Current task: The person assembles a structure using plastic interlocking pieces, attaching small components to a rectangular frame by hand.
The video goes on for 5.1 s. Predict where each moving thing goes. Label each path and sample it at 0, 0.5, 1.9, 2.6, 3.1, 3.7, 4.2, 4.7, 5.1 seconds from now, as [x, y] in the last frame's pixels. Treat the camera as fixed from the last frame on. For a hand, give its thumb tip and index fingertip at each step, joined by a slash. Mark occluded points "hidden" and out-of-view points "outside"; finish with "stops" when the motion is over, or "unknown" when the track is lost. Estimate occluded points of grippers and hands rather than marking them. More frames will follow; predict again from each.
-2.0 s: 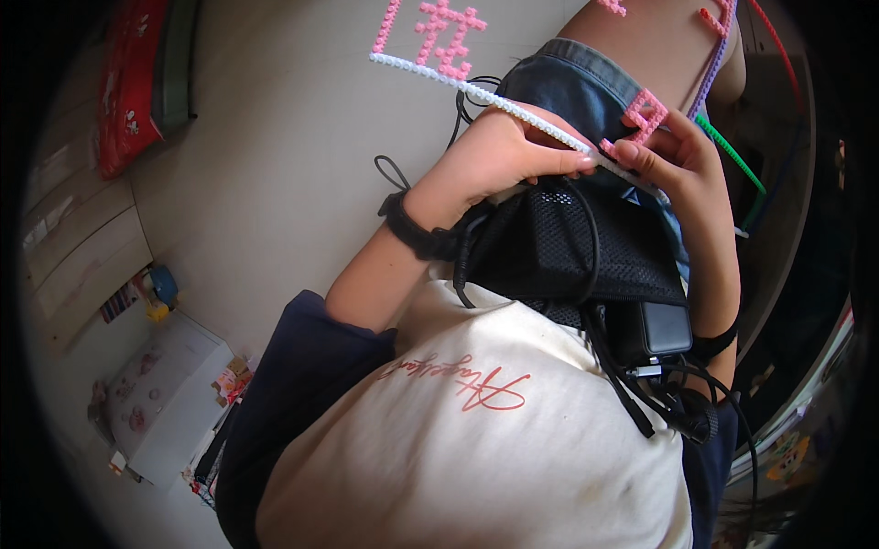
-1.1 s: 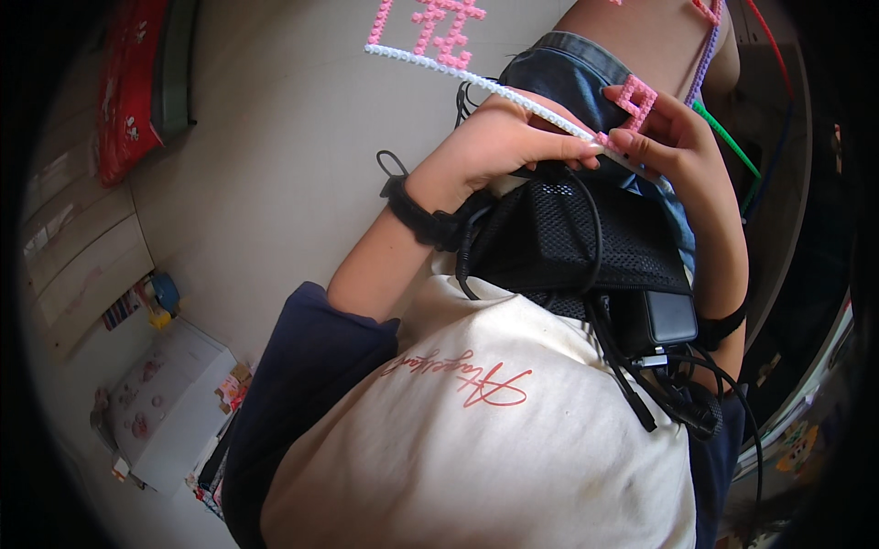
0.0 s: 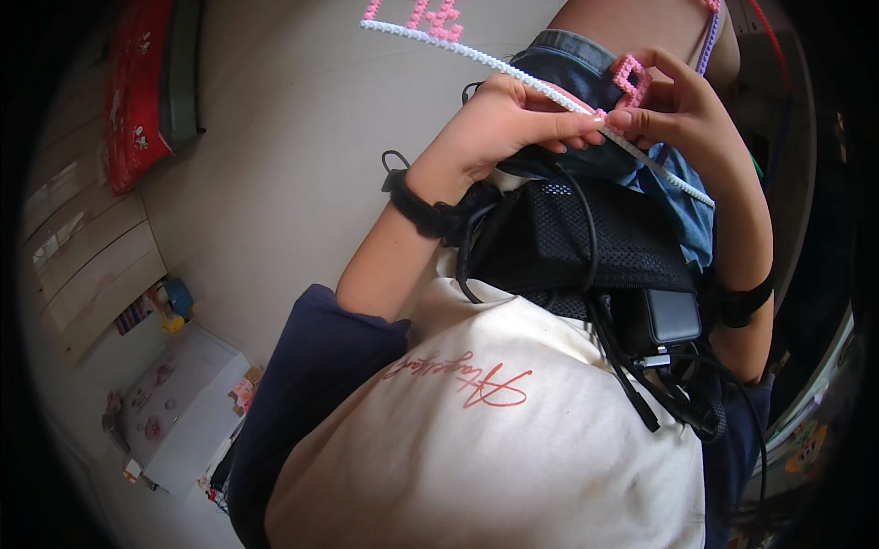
multicolored plastic block frame: [503, 66] [508, 72] [514, 80] [514, 79] [519, 82] [522, 87] [506, 81] [510, 80] [516, 83]
left hand: [591, 119]/[595, 120] [596, 142]/[602, 128] [599, 144]/[606, 135] [599, 139]/[604, 135] [605, 128]/[609, 132] [603, 146]/[608, 137] [593, 135]/[599, 131] [595, 119]/[601, 127] [598, 136]/[607, 135]

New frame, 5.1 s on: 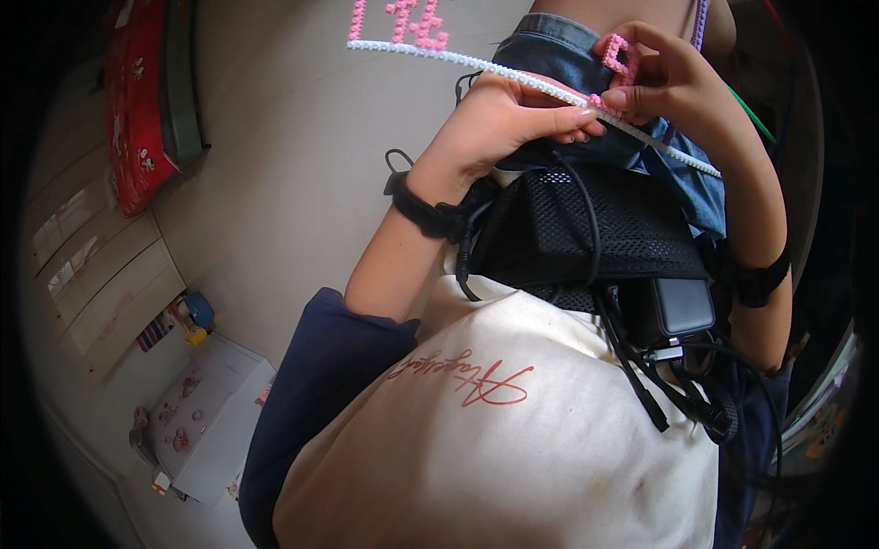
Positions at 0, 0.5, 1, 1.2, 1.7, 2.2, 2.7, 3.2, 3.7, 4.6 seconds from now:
multicolored plastic block frame: [496, 69] [492, 68] [488, 68] [488, 68] [480, 68] [487, 73] [482, 70] [475, 69] [491, 85] [482, 88]
pink plastic number 9 piece: hidden hidden hidden hidden [608, 58] [615, 66] [611, 67] [593, 65] [609, 80] [606, 83]

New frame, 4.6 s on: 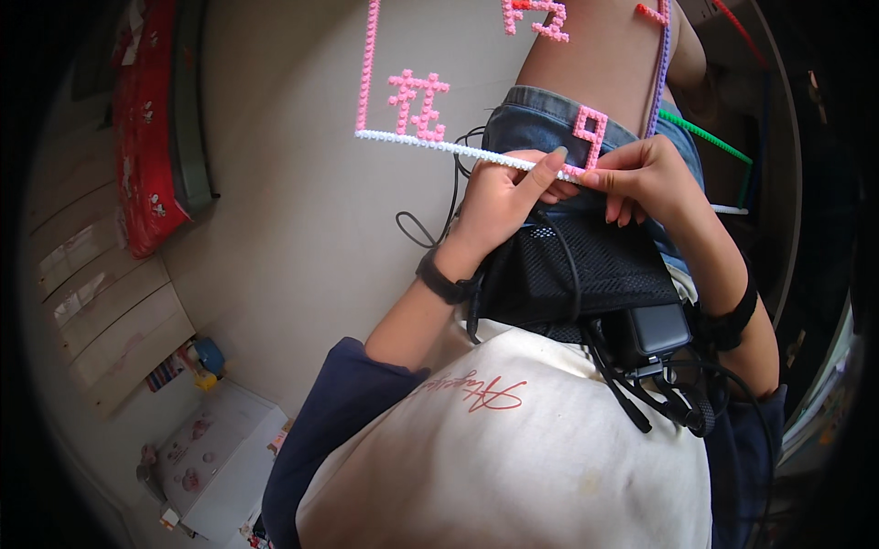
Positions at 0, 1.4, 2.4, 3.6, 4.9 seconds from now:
multicolored plastic block frame: [481, 154] [484, 150] [469, 82] [482, 234] [516, 446]
pink plastic number 9 piece: [589, 139] [587, 138] [614, 89] [699, 225] hidden
left hand: [562, 154]/[572, 175] [559, 148]/[568, 167] [587, 85]/[599, 134] [711, 277]/[743, 222] [695, 366]/[686, 373]
right hand: [585, 168]/[591, 180] [598, 169]/[593, 176] [629, 152]/[656, 137] [739, 278]/[808, 237] [725, 407]/[783, 395]

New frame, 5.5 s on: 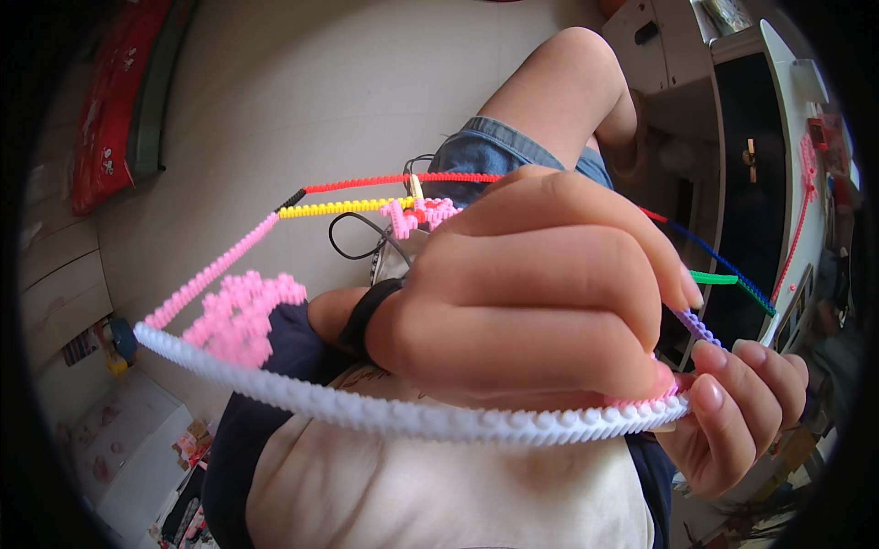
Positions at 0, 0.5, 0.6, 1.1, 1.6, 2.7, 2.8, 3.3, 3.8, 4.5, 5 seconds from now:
multicolored plastic block frame: [474, 425] [475, 389] [476, 374] [486, 368] [480, 416] [490, 358] [489, 358] [491, 346] [491, 357] [553, 38] [553, 55]
pink plastic number 9 piece: [651, 387] [642, 383] [642, 378] [605, 279] [680, 324] [682, 322] [682, 323] [683, 324] [684, 324] [714, 179] [694, 167]
left hand: [647, 380]/[619, 378] [671, 418]/[662, 353] [669, 404]/[655, 350] [677, 408]/[670, 362] [660, 403]/[635, 398] [644, 411]/[657, 349] [642, 410]/[656, 349] [642, 388]/[656, 346] [669, 350]/[669, 331] [692, 183]/[699, 141] [714, 151]/[717, 113]
right hand: [659, 406]/[715, 386] [644, 409]/[712, 377] [634, 406]/[712, 371] [669, 389]/[734, 370] [645, 427]/[724, 364] [673, 387]/[715, 342] [675, 384]/[715, 339] [689, 370]/[709, 315] [702, 361]/[712, 306] [773, 189]/[758, 144] [747, 159]/[740, 130]

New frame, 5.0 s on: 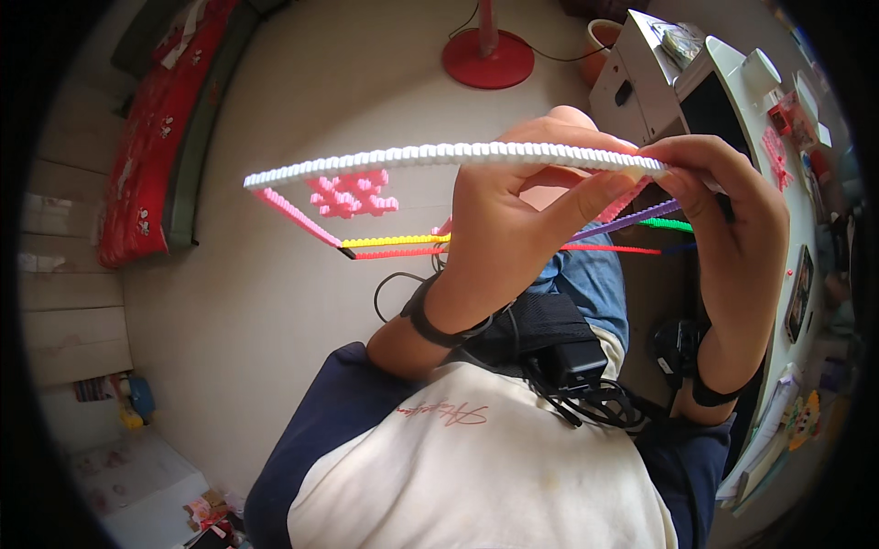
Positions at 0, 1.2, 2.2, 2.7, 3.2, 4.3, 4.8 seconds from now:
multicolored plastic block frame: [501, 151] [489, 411] [504, 439] [488, 423] [482, 409] [481, 403] [484, 416]
pink plastic number 9 piece: [622, 200] [631, 347] [649, 365] hidden hidden hidden [650, 354]
left hand: [628, 182]/[628, 151] [604, 360]/[617, 330] [630, 330]/[627, 319] [617, 349]/[611, 330] [613, 366]/[607, 337] [622, 373]/[603, 351] [652, 377]/[623, 355]
right hand: [666, 175]/[656, 155] [644, 375]/[670, 337] [668, 393]/[694, 341] [651, 400]/[682, 344] [654, 405]/[679, 340] [643, 383]/[669, 335] [640, 385]/[672, 337]

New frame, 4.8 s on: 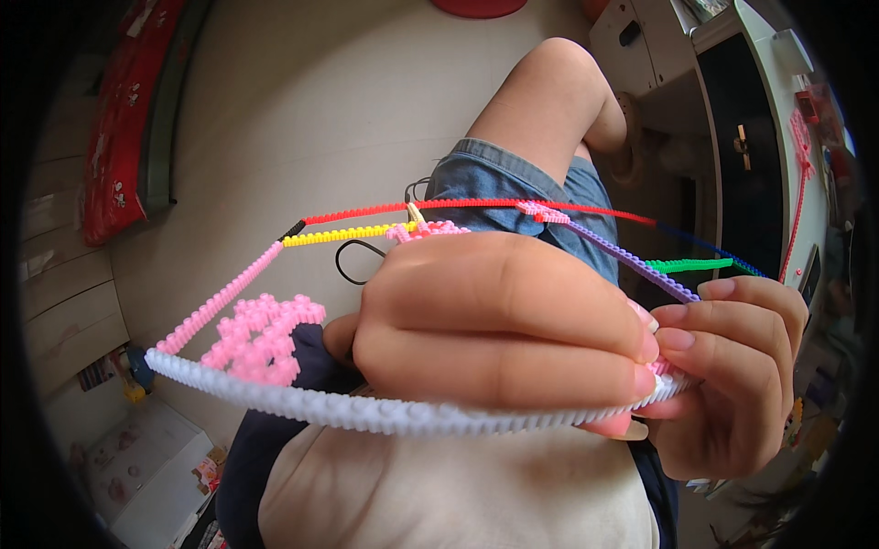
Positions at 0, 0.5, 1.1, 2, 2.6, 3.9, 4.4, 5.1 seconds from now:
multicolored plastic block frame: [460, 419] [460, 426] [458, 418] [457, 427] [458, 333] [476, 428] [503, 66] [465, 119]
pink plastic number 9 piece: [662, 366] [664, 378] [660, 373] [653, 366] [656, 323] [596, 332] [640, 189] hidden
left hand: [660, 401]/[632, 373] [660, 413]/[635, 381] [639, 397]/[618, 366] [619, 409]/[619, 367] [627, 341]/[622, 294] [649, 364]/[636, 355] [650, 225]/[667, 161] [657, 213]/[659, 180]
right hand: [643, 393]/[687, 343] [652, 393]/[690, 352] [656, 377]/[684, 350] [653, 382]/[685, 356] [676, 356]/[696, 308] [688, 420]/[731, 340] [734, 218]/[749, 199] [702, 219]/[722, 207]

